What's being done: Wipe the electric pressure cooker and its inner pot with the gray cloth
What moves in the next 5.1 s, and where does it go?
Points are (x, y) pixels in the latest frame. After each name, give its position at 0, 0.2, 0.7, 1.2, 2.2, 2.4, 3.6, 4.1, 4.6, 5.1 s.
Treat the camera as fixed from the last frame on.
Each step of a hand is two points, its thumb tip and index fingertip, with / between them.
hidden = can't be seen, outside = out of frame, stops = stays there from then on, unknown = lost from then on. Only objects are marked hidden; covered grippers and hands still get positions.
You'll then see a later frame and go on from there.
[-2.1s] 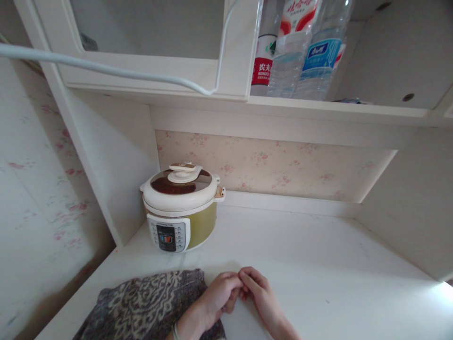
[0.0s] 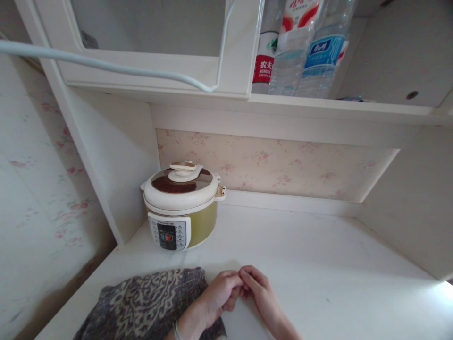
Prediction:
electric pressure cooker body: (183, 222) (183, 222) (183, 222) (183, 222) (183, 222) (183, 222) (183, 222) (184, 223) (201, 221) (230, 219)
white and brown cooker lid: (181, 185) (181, 185) (181, 185) (181, 185) (181, 185) (181, 185) (181, 185) (182, 188) (202, 186) (230, 186)
left hand: (243, 280)/(244, 289) (243, 281)/(243, 289) (244, 282)/(241, 287) (244, 282)/(240, 284) (151, 245)/(150, 245) (150, 239)/(149, 238) (131, 210)/(136, 206) (149, 184)/(161, 184) (168, 189)/(176, 189) (205, 196)/(202, 191)
right hand: (242, 270)/(239, 282) (241, 270)/(239, 281) (242, 271)/(238, 283) (241, 274)/(233, 281) (226, 268)/(225, 283) (223, 270)/(222, 284) unknown

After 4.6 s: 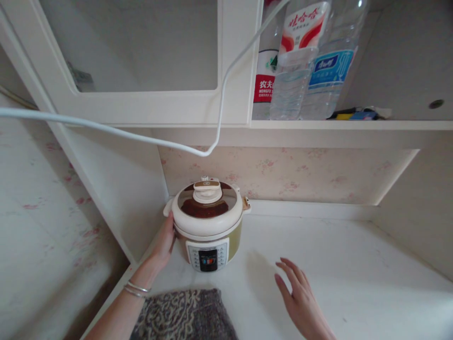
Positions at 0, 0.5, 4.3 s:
electric pressure cooker body: (209, 242) (238, 241) (284, 244)
white and brown cooker lid: (207, 205) (236, 204) (376, 265)
left hand: (174, 213)/(182, 210) (211, 219)/(208, 211) (243, 211)/(240, 211)
right hand: (278, 278)/(275, 265) (222, 186)/(226, 181) (391, 298)/(390, 302)

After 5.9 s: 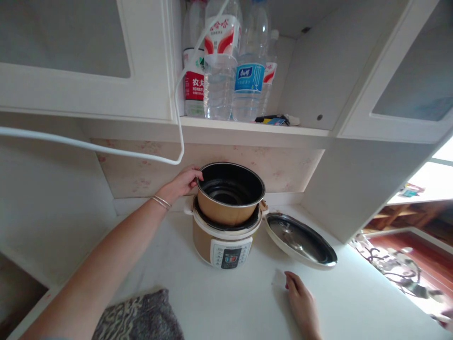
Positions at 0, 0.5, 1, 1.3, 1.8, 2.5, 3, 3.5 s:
gold and black inner pot: (230, 194) (165, 172) (124, 215) (130, 233) (134, 238) (132, 242) (137, 244) (137, 245)
gray patterned cloth: (138, 319) (138, 319) (138, 319) (138, 319) outside outside outside outside
left hand: (202, 180)/(202, 172) (132, 171)/(124, 165) (89, 222)/(78, 216) (98, 237)/(89, 233) (106, 247)/(98, 241) (104, 251)/(99, 246) (103, 249)/(102, 243) (102, 251)/(102, 244)
right hand: (289, 277)/(284, 274) (282, 278)/(280, 274) (280, 282)/(278, 277) (224, 322)/(219, 315) outside outside outside outside

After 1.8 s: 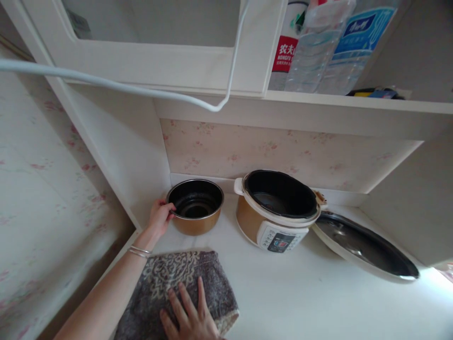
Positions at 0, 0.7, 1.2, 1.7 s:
gray patterned cloth: (180, 293) (205, 292) (209, 289) (212, 289)
right hand: (162, 330)/(162, 312) (213, 313)/(206, 300) (227, 318)/(210, 299) (220, 299)/(211, 287)

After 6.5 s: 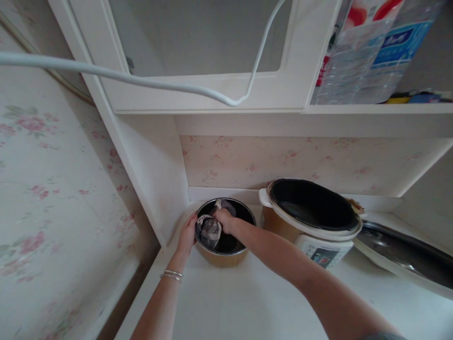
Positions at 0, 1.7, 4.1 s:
gold and black inner pot: (226, 232) (224, 233) (236, 219)
gray patterned cloth: (212, 227) (275, 231) (252, 261)
left hand: (198, 215)/(201, 211) (198, 216)/(203, 217) (218, 234)/(217, 230)
right hand: (207, 221)/(205, 222) (282, 217)/(275, 213) (255, 251)/(254, 237)

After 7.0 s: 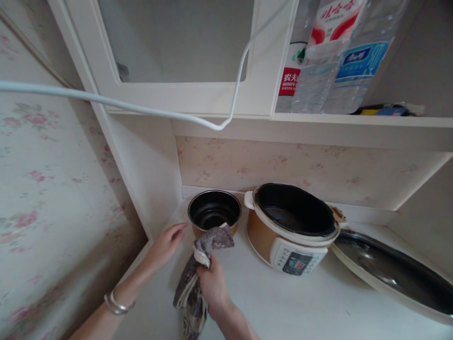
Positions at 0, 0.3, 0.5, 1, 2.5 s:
gray patterned cloth: (200, 271) (202, 279) (210, 272) (223, 296) (249, 186)
left hand: (188, 230)/(190, 225) (196, 267)/(202, 255) (201, 271)/(206, 257) (212, 275)/(220, 271) (263, 167)/(258, 167)
right hand: (197, 267)/(196, 247) (199, 264)/(199, 249) (199, 272)/(201, 251) (234, 253)/(222, 254) (337, 322)/(324, 316)

